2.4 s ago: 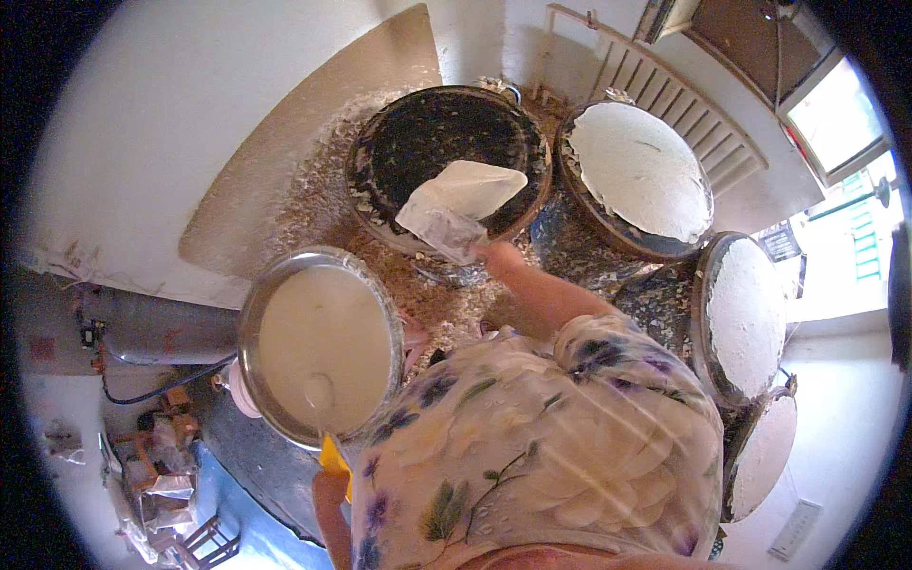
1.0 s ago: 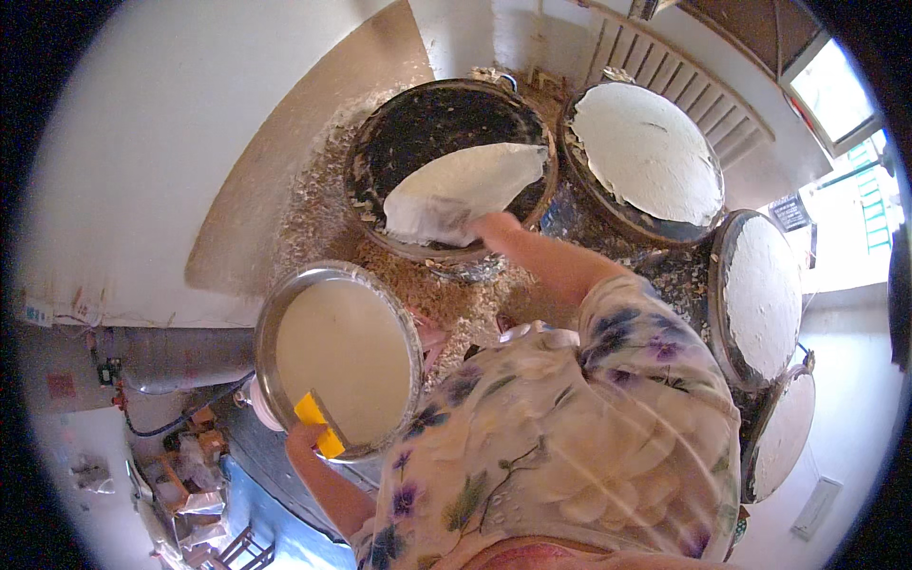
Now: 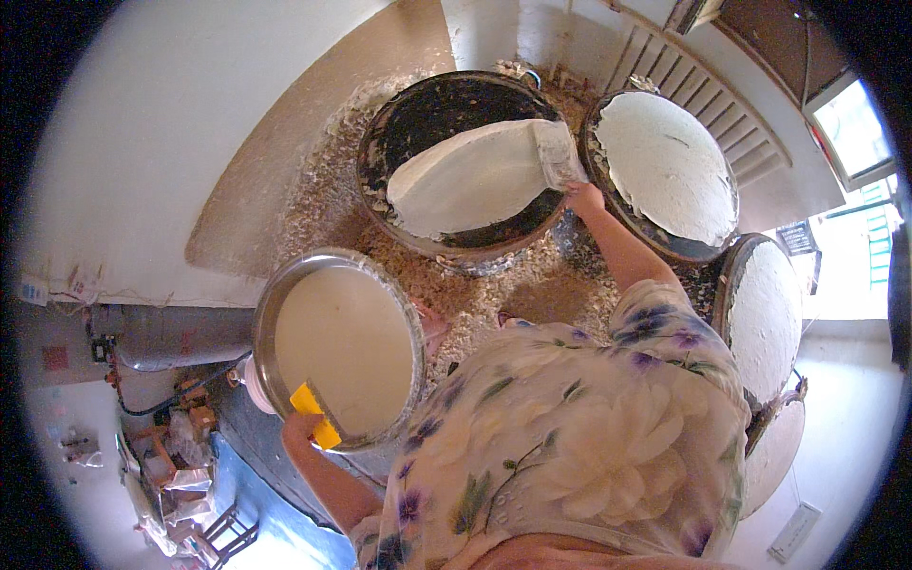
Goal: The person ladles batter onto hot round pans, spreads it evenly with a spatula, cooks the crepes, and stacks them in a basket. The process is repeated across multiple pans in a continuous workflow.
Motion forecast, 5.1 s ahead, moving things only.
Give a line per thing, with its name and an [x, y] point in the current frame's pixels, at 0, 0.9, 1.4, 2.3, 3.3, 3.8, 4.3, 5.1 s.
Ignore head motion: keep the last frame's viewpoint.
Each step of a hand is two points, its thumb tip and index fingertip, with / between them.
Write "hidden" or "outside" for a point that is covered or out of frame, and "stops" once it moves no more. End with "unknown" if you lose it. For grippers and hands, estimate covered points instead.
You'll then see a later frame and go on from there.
batter-coated spreading spatula with brown handle: [557, 154] [510, 129] [456, 129] [476, 110] [488, 93] [583, 141] [550, 91] [357, 338]
yellow scraper with metal edge: [316, 415] [317, 421] [319, 425] [322, 429] [322, 430] [316, 429] [325, 433] [332, 435]
left hand: [320, 418]/[313, 419] [324, 427]/[315, 431] [322, 425]/[317, 432] [329, 433]/[321, 439] [335, 428]/[327, 436] [420, 426]/[410, 429] [438, 430]/[429, 434] [342, 437]/[337, 445]
right hand: [564, 194]/[562, 184] [516, 182]/[516, 170] [498, 159]/[494, 157] [504, 136]/[502, 135] [502, 116]/[503, 119] [596, 180]/[593, 171] [553, 114]/[556, 116] [416, 318]/[394, 311]

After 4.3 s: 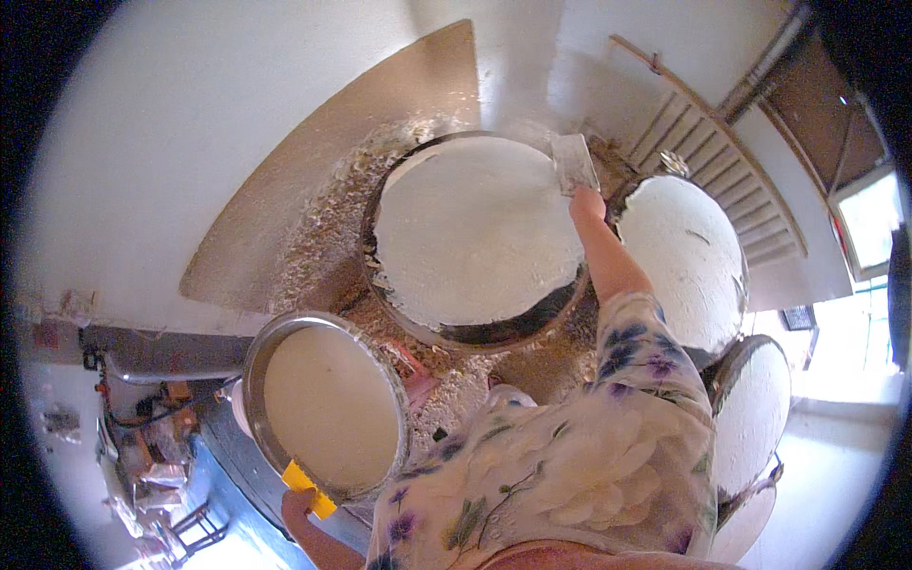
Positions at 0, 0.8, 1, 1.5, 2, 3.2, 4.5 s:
batter-coated spreading spatula with brown handle: [576, 167] [347, 406] [365, 447] [388, 455] [400, 470] stops
yellow scraper with metal edge: [309, 489] [314, 485] [347, 500] [380, 516] [549, 420] [731, 227] [632, 402]
left hand: [417, 499]/[408, 500] [325, 489]/[319, 494] [351, 507]/[342, 512] [386, 522]/[380, 517] [507, 482]/[505, 463] [537, 416]/[533, 418] [609, 269]/[594, 266]
right hand: [575, 194]/[577, 195] [407, 397]/[386, 387] [413, 445]/[400, 433] [437, 464]/[443, 455] [557, 442]/[561, 432] [734, 239]/[736, 242] [645, 413]/[648, 407]

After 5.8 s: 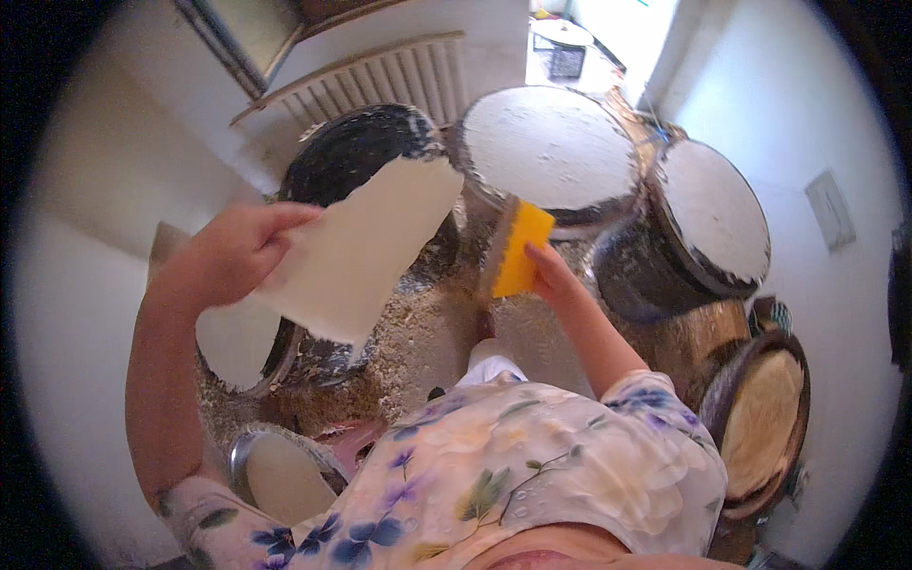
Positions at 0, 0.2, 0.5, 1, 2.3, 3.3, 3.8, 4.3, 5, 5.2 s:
batter-coated spreading spatula with brown handle: [330, 480] [330, 480] [330, 480] [330, 480] [330, 480] [330, 480] [347, 471] [318, 466] [328, 459] [344, 442]
yellow scraper with metal edge: [519, 249] [543, 271] [645, 325] [831, 463] [527, 369] [381, 517] [385, 522] [379, 550] [346, 542] [362, 525]
long-handled metal ladle: hidden hidden hidden hidden hidden [350, 519] [348, 529] [347, 540] [292, 514] [314, 498]
large thin cooked crepe: [356, 249] [400, 310] [529, 371] [820, 393] hidden hidden hidden hidden hidden hidden
left hand: [277, 243]/[310, 218] [290, 328]/[329, 296] [487, 377]/[532, 346] [806, 382]/[819, 382] [509, 430]/[500, 409] [377, 525]/[376, 511] [381, 528]/[390, 522] [389, 557]/[399, 563] [355, 544]/[367, 553] [371, 533]/[378, 540]
right hand: [531, 248]/[514, 242] [559, 265]/[529, 252] [663, 321]/[638, 299] [833, 470]/[836, 450] [541, 384]/[528, 372] [319, 425]/[332, 424] [364, 465]/[371, 466] [325, 444]/[326, 445] [346, 448]/[356, 443] [368, 429]/[378, 421]

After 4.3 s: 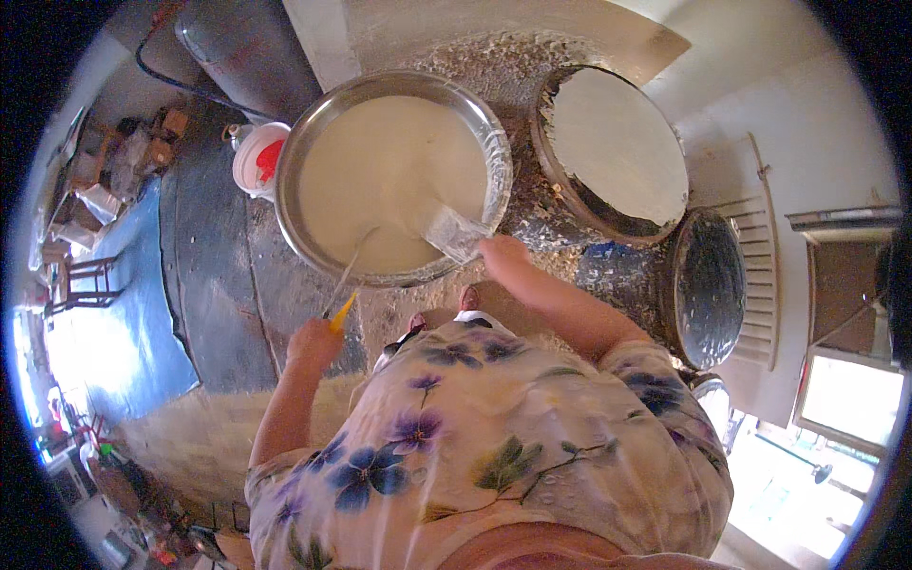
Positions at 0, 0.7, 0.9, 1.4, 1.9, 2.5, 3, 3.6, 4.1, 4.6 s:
batter-coated spreading spatula with brown handle: [459, 235] [467, 248] [481, 265] [473, 262] [479, 243] [457, 267] [439, 224] [704, 313] [710, 332] [687, 342]
yellow scraper with metal edge: [343, 311] [356, 274] [379, 290] [308, 330] [355, 324] [365, 316] [313, 300] [631, 286] [686, 312] [684, 296]
long-handled metal ladle: [351, 266] [388, 192] [411, 224] [337, 241] [407, 247] [400, 225] [409, 175] [701, 271] [745, 301] [754, 286]
left hand: [340, 331]/[326, 335] [362, 294]/[341, 301] [375, 308]/[355, 307] [311, 342]/[295, 341] [357, 332]/[350, 327] [356, 318]/[361, 312] [302, 303]/[314, 288] [626, 292]/[618, 283] [677, 323]/[670, 310] [687, 287]/[679, 296]
right hand: [492, 253]/[487, 250] [484, 276]/[488, 287] [501, 300]/[508, 310] [490, 299]/[496, 309] [493, 284]/[502, 293] [473, 305]/[478, 318] [451, 278]/[467, 246] [666, 341]/[664, 345] [681, 346]/[675, 348] [663, 373]/[671, 365]

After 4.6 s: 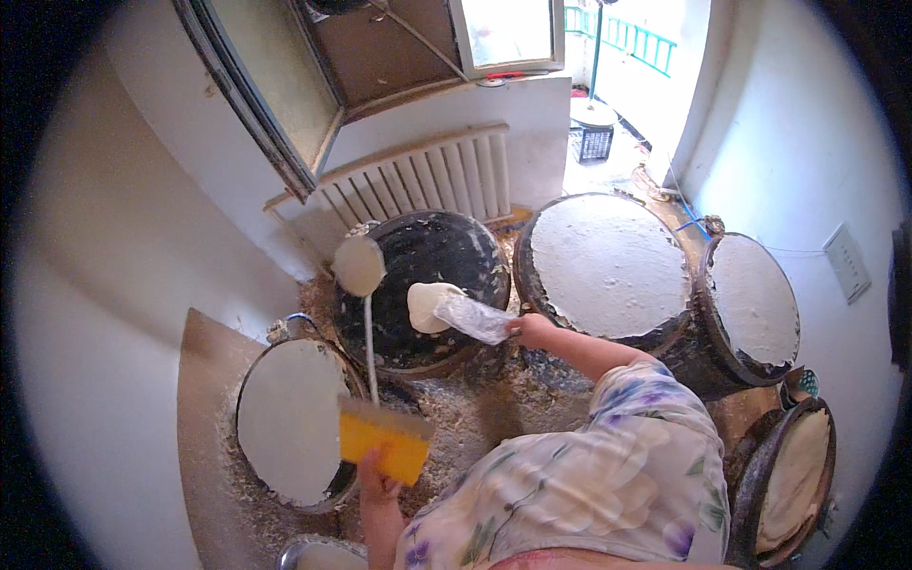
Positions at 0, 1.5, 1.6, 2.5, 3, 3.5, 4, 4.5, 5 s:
batter-coated spreading spatula with brown handle: [475, 318] [489, 296] [482, 296] [417, 327] [500, 267] [417, 296] [411, 289] [470, 245] [375, 327]
yellow scraper with metal edge: [385, 440] outside outside [352, 525] [363, 505] [370, 484] [368, 488] [369, 482] [368, 478]
left hand: [371, 448]/[388, 442] outside outside [341, 528]/[360, 529] [357, 510]/[368, 502] [363, 491]/[378, 496] [361, 496]/[379, 502] [364, 490]/[379, 493] [360, 483]/[378, 491]
right hand: [515, 344]/[506, 330] [501, 338]/[497, 324] [492, 340]/[491, 325] [453, 362]/[444, 345] [517, 303]/[512, 290] [457, 310]/[451, 309] [444, 325]/[438, 313] [491, 267]/[488, 266] [416, 329]/[408, 328]

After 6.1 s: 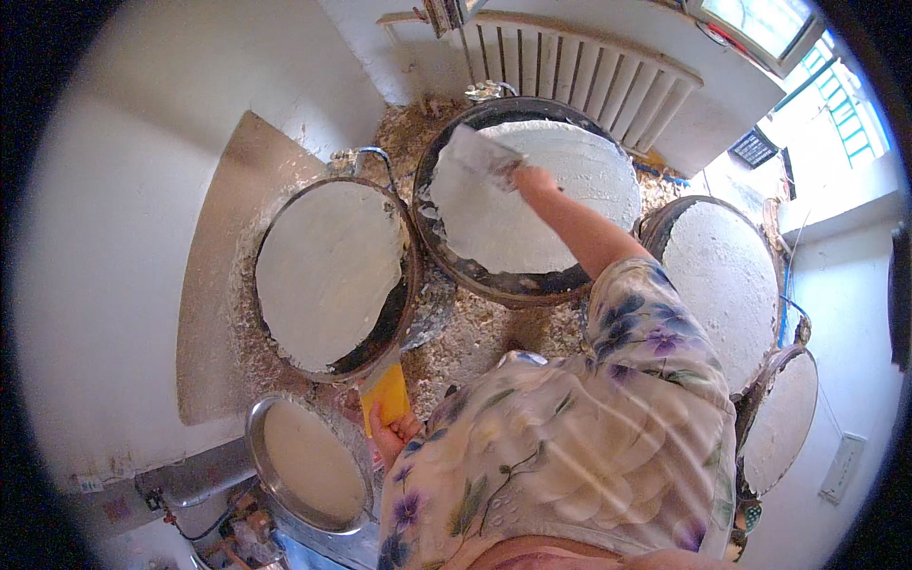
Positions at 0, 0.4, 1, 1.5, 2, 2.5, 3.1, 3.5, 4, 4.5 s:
batter-coated spreading spatula with brown handle: [482, 154] [577, 137] [520, 124] [628, 172] [634, 150] [406, 157] [313, 456] [361, 476] [361, 476] hidden
yellow scraper with metal edge: [383, 395] [387, 388] [384, 388] [394, 347] [398, 356] [392, 417] [380, 488] [390, 516] [420, 490] [545, 436]
left hand: [375, 400]/[390, 407] [380, 393]/[395, 400] [378, 394]/[395, 401] [380, 352]/[392, 377] [387, 359]/[401, 373] [384, 421]/[404, 423] [375, 496]/[392, 495] [383, 524]/[395, 515] [415, 493]/[428, 491] [541, 466]/[545, 448]
right hand: [521, 182]/[522, 184] [575, 175]/[575, 164] [535, 146]/[535, 149] [636, 209]/[634, 208] [640, 185]/[640, 182] [447, 168]/[439, 168] [347, 441]/[344, 430] [390, 455]/[394, 453] [484, 443]/[488, 439] [567, 451]/[566, 440]

